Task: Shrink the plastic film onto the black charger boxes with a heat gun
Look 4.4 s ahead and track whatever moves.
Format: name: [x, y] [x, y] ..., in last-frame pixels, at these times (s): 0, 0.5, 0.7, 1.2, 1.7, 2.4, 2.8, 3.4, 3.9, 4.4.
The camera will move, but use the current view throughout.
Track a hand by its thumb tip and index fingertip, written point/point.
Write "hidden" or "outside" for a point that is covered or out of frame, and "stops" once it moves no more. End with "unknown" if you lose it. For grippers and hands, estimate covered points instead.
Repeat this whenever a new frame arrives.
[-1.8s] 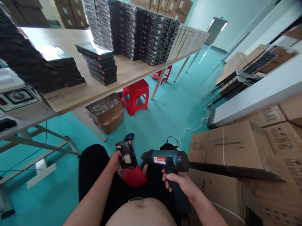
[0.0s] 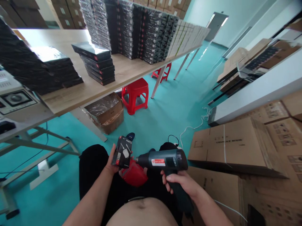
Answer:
dark heat gun with red label: [167, 161] [175, 153] [175, 153] [171, 153] [163, 157] [155, 156] [156, 154] [161, 155] [154, 154] [167, 150]
black charger box in plastic film: [123, 152] [133, 152] [133, 152] [133, 153] [129, 156] [125, 154] [127, 153] [129, 152] [127, 153] [131, 152]
left hand: [118, 146]/[128, 146] [129, 157]/[130, 150] [128, 157]/[130, 151] [128, 157]/[131, 151] [129, 160]/[133, 153] [129, 158]/[131, 153] [126, 158]/[130, 151] [125, 155]/[127, 148] [125, 157]/[129, 150] [124, 155]/[126, 148]
right hand: [168, 178]/[162, 174] [175, 165]/[169, 163] [174, 165]/[169, 163] [172, 165]/[167, 164] [161, 172]/[156, 169] [156, 172]/[153, 170] [157, 170]/[153, 167] [162, 168]/[158, 166] [153, 169]/[149, 167] [164, 162]/[161, 160]

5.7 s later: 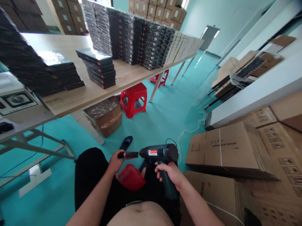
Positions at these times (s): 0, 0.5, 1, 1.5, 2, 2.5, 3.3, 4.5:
dark heat gun with red label: [160, 153] [164, 153] [155, 149] [161, 168] [158, 166] [154, 147] [158, 147] [161, 157]
black charger box in plastic film: [128, 155] [127, 154] [124, 155] [121, 156] [122, 158] [122, 160] [123, 160] [119, 150]
right hand: [156, 166]/[154, 165] [162, 165]/[159, 163] [154, 165]/[150, 162] [163, 187]/[158, 183] [158, 183]/[153, 179] [153, 160]/[149, 158] [155, 159]/[152, 158] [159, 170]/[155, 168]

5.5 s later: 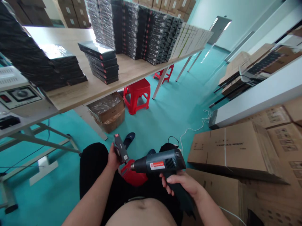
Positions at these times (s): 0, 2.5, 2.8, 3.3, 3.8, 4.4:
dark heat gun with red label: [165, 164] [158, 147] [158, 156] [154, 142] [159, 136] [159, 159]
black charger box in plastic film: [121, 149] [126, 152] [125, 152] [127, 155] [126, 153] [123, 149]
left hand: [116, 144]/[123, 144] [121, 145]/[126, 147] [121, 145]/[126, 146] [123, 146]/[129, 147] [122, 146]/[129, 147] [119, 144]/[125, 144]
right hand: [169, 179]/[162, 176] [159, 161]/[156, 159] [162, 169]/[158, 167] [153, 159]/[149, 156] [157, 149]/[155, 148] [160, 175]/[154, 172]

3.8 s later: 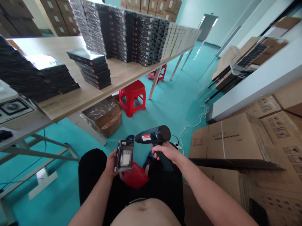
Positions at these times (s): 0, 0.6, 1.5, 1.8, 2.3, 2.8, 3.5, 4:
dark heat gun with red label: [154, 136] [156, 159] [150, 156] [158, 151] [166, 153] [162, 157] [158, 142] [159, 154]
black charger box in plastic film: [124, 156] [121, 153] [116, 153] [121, 152] [121, 151] [120, 153] [124, 162] [123, 159]
left hand: [119, 150]/[127, 150] [116, 148]/[122, 147] [116, 148]/[119, 151] [114, 148]/[118, 151] [116, 154]/[118, 148] [116, 155]/[117, 150] [123, 155]/[127, 151] [121, 149]/[129, 150]
right hand: [153, 149]/[151, 148] [157, 174]/[152, 172] [150, 169]/[147, 170] [155, 163]/[152, 162] [165, 164]/[161, 162] [162, 172]/[157, 169] [158, 154]/[153, 153] [163, 166]/[160, 165]

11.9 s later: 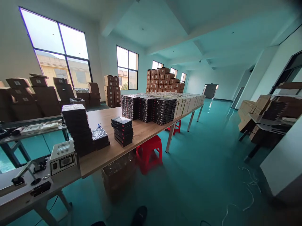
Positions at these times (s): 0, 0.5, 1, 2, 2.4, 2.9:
black charger box in plastic film: hidden [140, 223] outside outside outside outside

